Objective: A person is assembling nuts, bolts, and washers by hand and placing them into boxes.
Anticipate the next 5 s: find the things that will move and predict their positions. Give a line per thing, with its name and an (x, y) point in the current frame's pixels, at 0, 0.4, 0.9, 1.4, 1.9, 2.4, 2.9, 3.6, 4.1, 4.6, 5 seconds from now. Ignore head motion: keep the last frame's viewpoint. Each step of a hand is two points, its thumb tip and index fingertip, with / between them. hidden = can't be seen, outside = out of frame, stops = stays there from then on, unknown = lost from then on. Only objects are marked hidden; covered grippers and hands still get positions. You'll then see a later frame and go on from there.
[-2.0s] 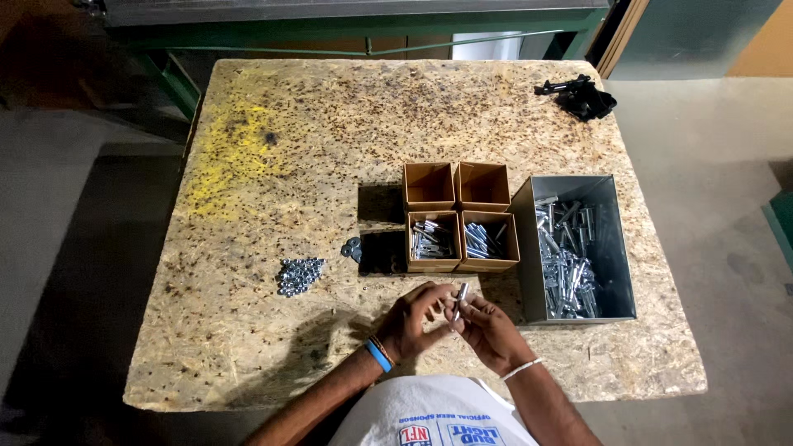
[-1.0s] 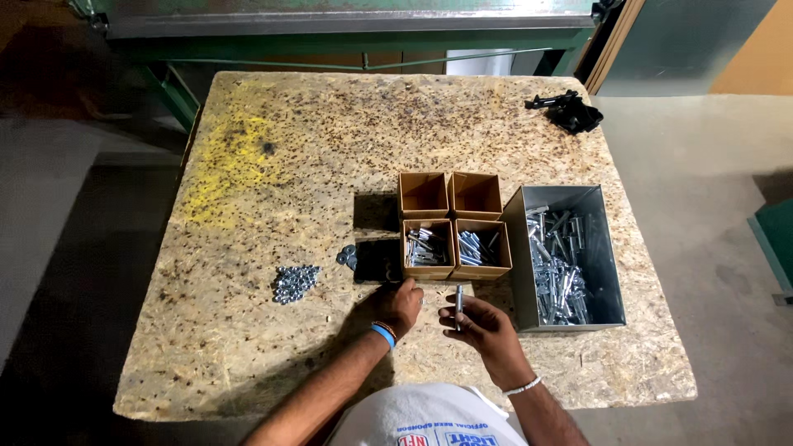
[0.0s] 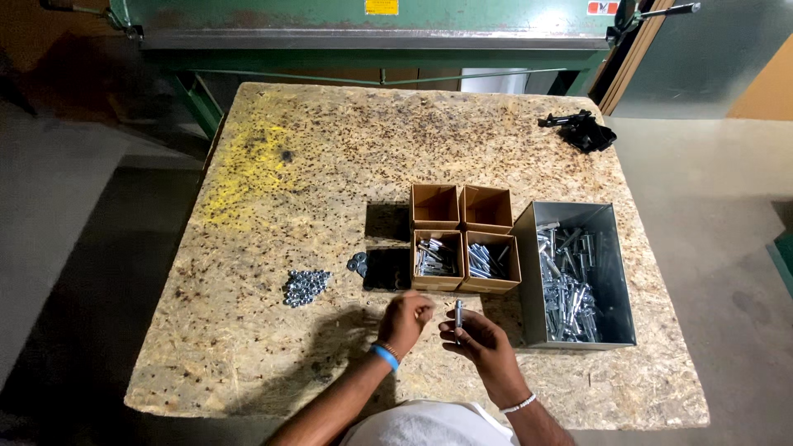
silver bolt with sleeve: (458, 320) (427, 327) (406, 322) (405, 328) (405, 332) (407, 331) (406, 327) (407, 323) (410, 318) (410, 316) (416, 321)
small steel washer: hidden (423, 311) (405, 311) (402, 317) (402, 321) (404, 322) (404, 324) (405, 321) (404, 316) hidden hidden
small hex nut: hidden hidden hidden hidden hidden (390, 319) (398, 320) (398, 317) (398, 315) (402, 313) (408, 317)
left hand: (428, 312)/(435, 308) (419, 320)/(423, 316) (363, 319)/(364, 308) (318, 299)/(309, 302) (310, 302)/(314, 305) (395, 321)/(396, 311) (400, 324)/(401, 315) (401, 319)/(397, 313) (398, 314)/(397, 305) (404, 315)/(398, 305) (407, 312)/(393, 322)
right hand: (456, 331)/(451, 317) (424, 340)/(416, 324) (407, 335)/(398, 321) (406, 340)/(396, 324) (407, 344)/(398, 328) (411, 348)/(400, 326) (437, 355)/(400, 322) (429, 337)/(404, 317) (433, 337)/(409, 313) (437, 334)/(410, 309) (446, 340)/(417, 313)

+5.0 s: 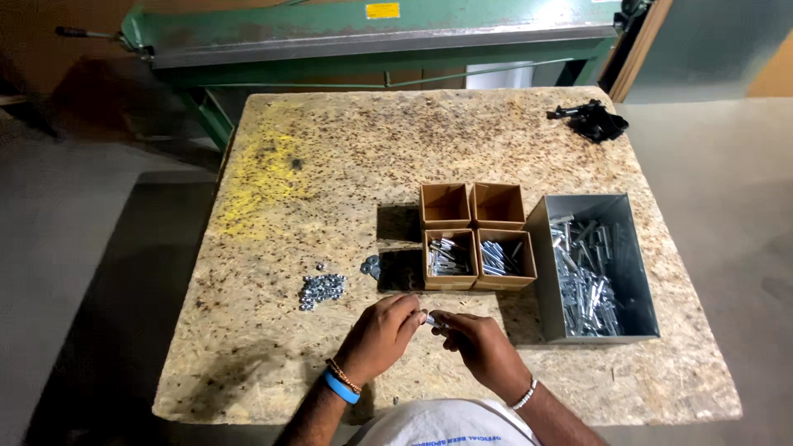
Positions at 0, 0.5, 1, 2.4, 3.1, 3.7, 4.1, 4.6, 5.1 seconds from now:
silver bolt with sleeve: (432, 321) (493, 309) (605, 295) hidden hidden hidden hidden hidden hidden
silver threaded bolt: hidden hidden hidden hidden hidden (522, 258) (501, 298) (453, 326) (444, 339)
silver metal sleeve: hidden hidden hidden hidden hidden hidden (445, 280) (429, 323) (437, 341)
left hand: (423, 313)/(409, 322) (451, 322)/(454, 306) (408, 296)/(408, 289) (365, 288)/(351, 272) (422, 272)/(416, 265) (446, 249)/(449, 249) (431, 285)/(434, 278) (416, 327)/(417, 316) (436, 342)/(435, 333)
right hand: (463, 339)/(432, 313) (502, 340)/(488, 314) (602, 311)/(601, 300) (496, 292)/(498, 270) (499, 251)/(497, 248) (529, 262)/(526, 257) (507, 301)/(503, 291) (468, 328)/(463, 334) (452, 337)/(446, 337)

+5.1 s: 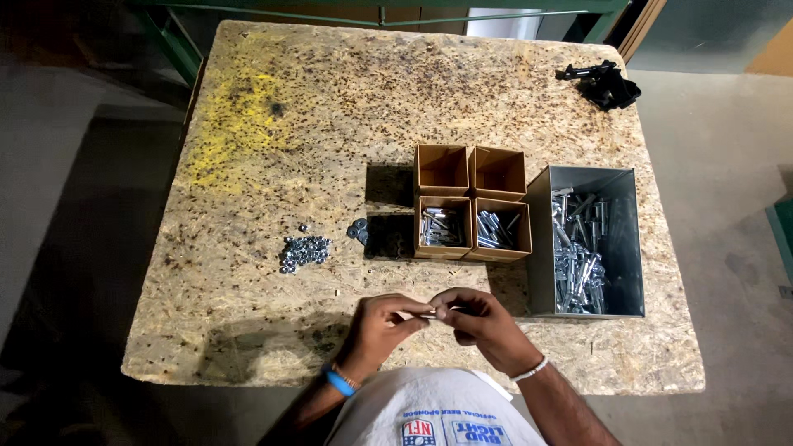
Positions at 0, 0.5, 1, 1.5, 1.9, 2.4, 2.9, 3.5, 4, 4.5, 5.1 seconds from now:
silver threaded bolt: (432, 313) (447, 290) (453, 291) (443, 293) (430, 296) (431, 292) (433, 292) (434, 295) (438, 296) stops
silver metal sleeve: (425, 315) (451, 292) (458, 295) (447, 296) (435, 299) (436, 296) (437, 295) stops
left hand: (423, 316)/(424, 306) (396, 258)/(388, 246) (389, 253)/(385, 245) (422, 284)/(426, 276) (417, 301)/(424, 282) (329, 263)/(323, 261) (366, 266)/(374, 259) (420, 298)/(422, 287) (419, 296)/(413, 291) (417, 303)/(417, 289) (418, 298)/(423, 282)
right hand: (441, 312)/(435, 312) (447, 296)/(449, 294) (457, 292)/(458, 292) (447, 297)/(444, 298) (432, 296)/(429, 296) (436, 295)/(435, 292) (439, 295)/(436, 293) (432, 299)/(432, 294) stops

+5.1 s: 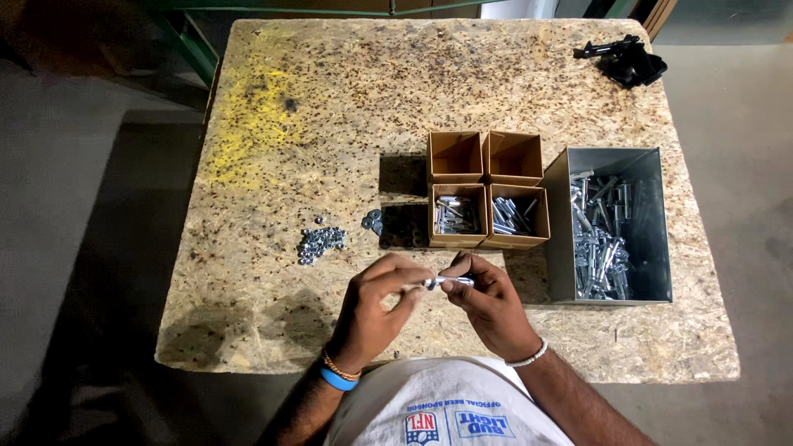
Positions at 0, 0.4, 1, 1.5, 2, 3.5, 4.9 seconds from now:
silver threaded bolt: (452, 281) (452, 281) (453, 283) (591, 237) hidden hidden hidden
silver metal sleeve: (455, 281) (454, 281) (456, 283) (592, 239) hidden hidden hidden
silver threaded bolt: hidden hidden hidden hidden hidden (504, 246) (442, 292)
left hand: (428, 285)/(433, 269) (417, 282)/(423, 272) (419, 288)/(426, 266) (392, 288)/(397, 266) (393, 274)/(398, 246) (459, 206)/(456, 207) (411, 295)/(415, 279)
right hand: (440, 285)/(443, 278) (438, 286)/(444, 279) (438, 286)/(444, 282) (588, 243)/(605, 241) (566, 239)/(583, 229) (510, 247)/(506, 243) (451, 293)/(448, 295)

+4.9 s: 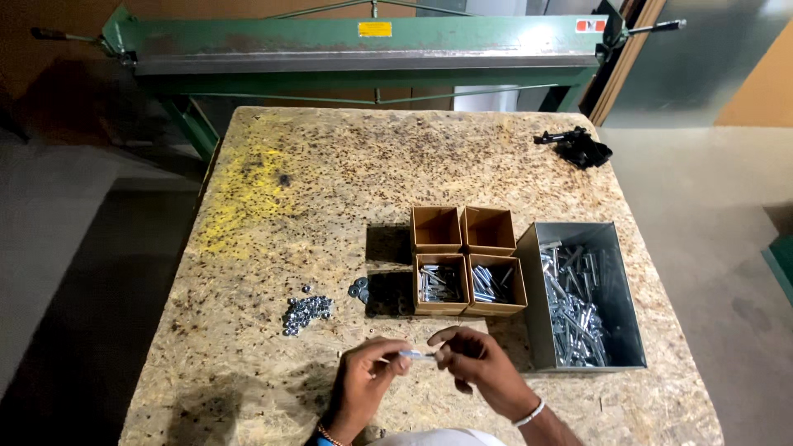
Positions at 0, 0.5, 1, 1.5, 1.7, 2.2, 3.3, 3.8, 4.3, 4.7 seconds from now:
silver threaded bolt: (434, 357) (437, 352) (442, 345) (423, 341) (422, 341) (420, 341) (432, 349) (433, 347) (434, 350) (475, 326)
silver metal sleeve: (415, 356) (445, 354) (448, 348) hidden hidden hidden (436, 349) (437, 347) (438, 350) (479, 328)
left hand: (404, 361)/(408, 344) (378, 320)/(374, 322) (372, 308)/(376, 306) (406, 347)/(415, 332) (400, 352)/(408, 336) (334, 315)/(327, 323) (410, 355)/(411, 342) (400, 355)/(417, 348) (418, 346)/(408, 359) (429, 341)/(435, 336)
right hand: (443, 357)/(440, 360) (444, 349)/(453, 357) (445, 348)/(436, 345) (423, 344)/(427, 348) (416, 344)/(420, 351) (426, 347)/(428, 348) (421, 355)/(431, 357) (422, 352)/(435, 354) (421, 356)/(428, 353) (472, 337)/(475, 330)

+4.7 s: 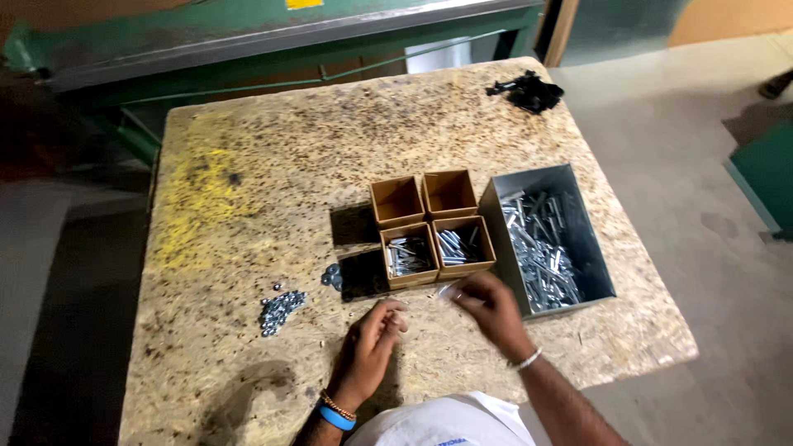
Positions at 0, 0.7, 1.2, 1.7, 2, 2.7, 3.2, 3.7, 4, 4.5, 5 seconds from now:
silver threaded bolt: hidden hidden hidden (427, 257) (397, 296) (452, 267) (459, 265) (449, 276) (428, 292) (433, 320) (416, 326)
silver metal sleeve: hidden hidden hidden hidden hidden hidden hidden (398, 286) (387, 315) (386, 334) (423, 325)
left hand: (400, 318)/(408, 311) (362, 304)/(380, 314) (341, 312)/(358, 325) (385, 319)/(384, 303) (397, 317)/(397, 330) (400, 256)/(396, 264) (402, 258)/(406, 258) (393, 277)/(407, 262) (389, 318)/(399, 298) (390, 333)/(405, 320) (360, 295)/(358, 297)
right hand: (447, 304)/(449, 297) (478, 256)/(479, 247) (467, 241)/(466, 249) (438, 243)/(439, 229) (410, 283)/(402, 274) (460, 273)/(452, 269) (465, 273)/(453, 265) (458, 280)/(453, 278) (435, 298)/(429, 289) (421, 324)/(423, 324) (424, 320)/(420, 326)

